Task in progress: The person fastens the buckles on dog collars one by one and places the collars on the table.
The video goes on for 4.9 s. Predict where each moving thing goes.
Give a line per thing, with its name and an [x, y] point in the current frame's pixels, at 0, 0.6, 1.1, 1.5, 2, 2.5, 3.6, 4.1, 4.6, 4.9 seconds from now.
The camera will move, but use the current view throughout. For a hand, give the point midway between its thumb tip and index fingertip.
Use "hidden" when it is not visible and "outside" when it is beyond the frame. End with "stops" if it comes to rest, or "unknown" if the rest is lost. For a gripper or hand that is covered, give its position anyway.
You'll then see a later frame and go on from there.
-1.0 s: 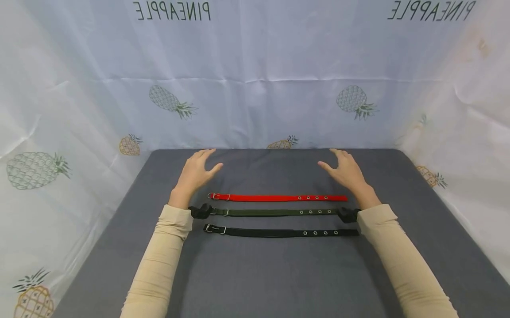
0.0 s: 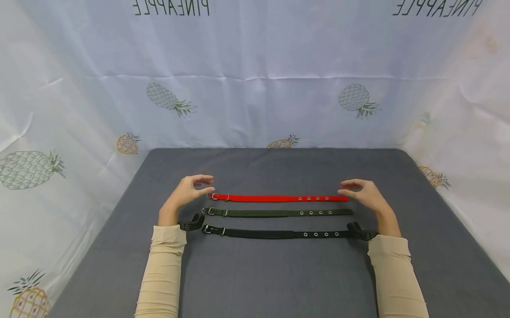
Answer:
red dog collar: [277, 199] [277, 199] [278, 199] [278, 199] [279, 195] [281, 189] [283, 177] [284, 174] [280, 176] [278, 181]
left hand: [211, 186] [216, 196] [216, 199] [214, 198] [213, 193] [213, 185] [214, 174] [217, 169] [219, 164] [226, 166]
right hand: [342, 189] [343, 198] [340, 201] [339, 202] [344, 197] [350, 187] [355, 172] [354, 163] [341, 160] [329, 160]

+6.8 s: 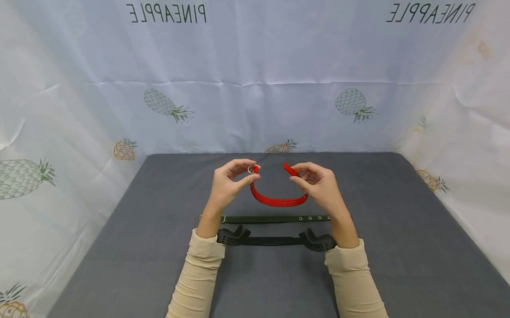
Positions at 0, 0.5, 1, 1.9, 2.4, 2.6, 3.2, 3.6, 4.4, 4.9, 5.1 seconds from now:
red dog collar: [282, 202] [287, 214] [286, 207] [286, 202] [285, 203] stops
left hand: [257, 172] [267, 172] [269, 175] [273, 181] [274, 184] [277, 184] [279, 185] [277, 181] [274, 179] [276, 182] [277, 183]
right hand: [292, 176] [290, 178] [287, 179] [285, 183] [283, 185] [278, 185] [281, 181] [284, 177] [283, 179] stops

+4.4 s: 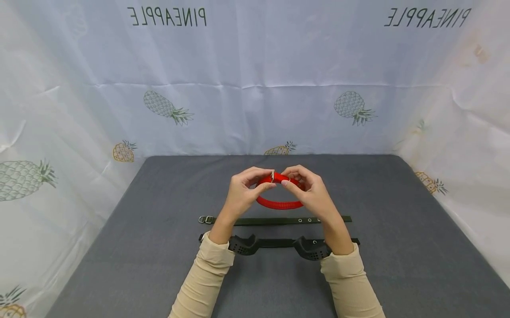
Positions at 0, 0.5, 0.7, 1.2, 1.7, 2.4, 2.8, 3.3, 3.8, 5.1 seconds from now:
left hand: [274, 180] [276, 183] [277, 184] [275, 181] [276, 181] [276, 182] [275, 181] [269, 177] [267, 175] [265, 170]

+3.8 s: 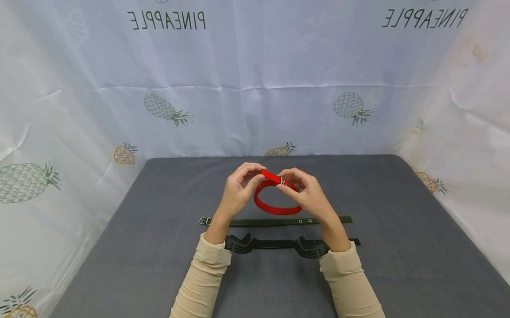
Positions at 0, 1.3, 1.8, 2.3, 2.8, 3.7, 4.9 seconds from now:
left hand: [265, 176] [263, 170] [275, 181] [277, 185] [277, 186] [276, 184] [278, 180]
right hand: [278, 184] [286, 181] [284, 182] [282, 181] [282, 178] [279, 180] [295, 172]

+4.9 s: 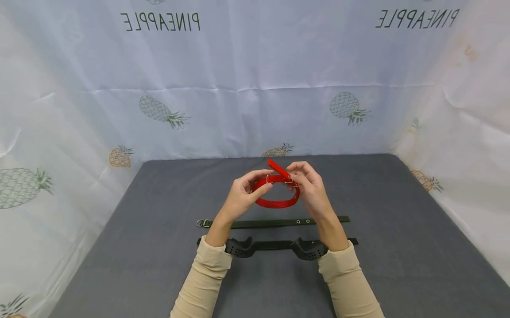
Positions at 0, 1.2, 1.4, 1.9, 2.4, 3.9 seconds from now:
right hand: [291, 172] [284, 178] [285, 179] [283, 183] stops

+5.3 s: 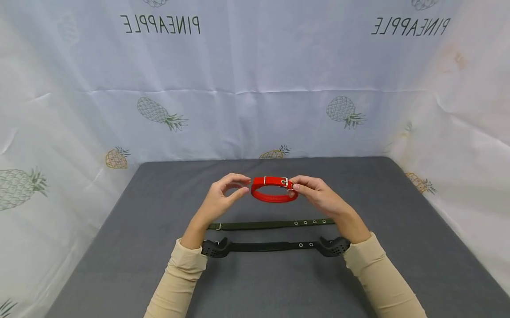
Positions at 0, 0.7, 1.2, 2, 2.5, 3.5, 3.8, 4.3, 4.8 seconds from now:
red dog collar: [273, 198] [293, 180] [301, 177] [305, 178] [306, 182] stops
left hand: [248, 188] [238, 186] [236, 186] [234, 185] [234, 185] [229, 184] [222, 190] [214, 210] [212, 225]
right hand: [290, 189] [307, 181] [314, 185] [316, 188] [313, 196] [320, 195] [326, 203] [333, 218] [335, 222]

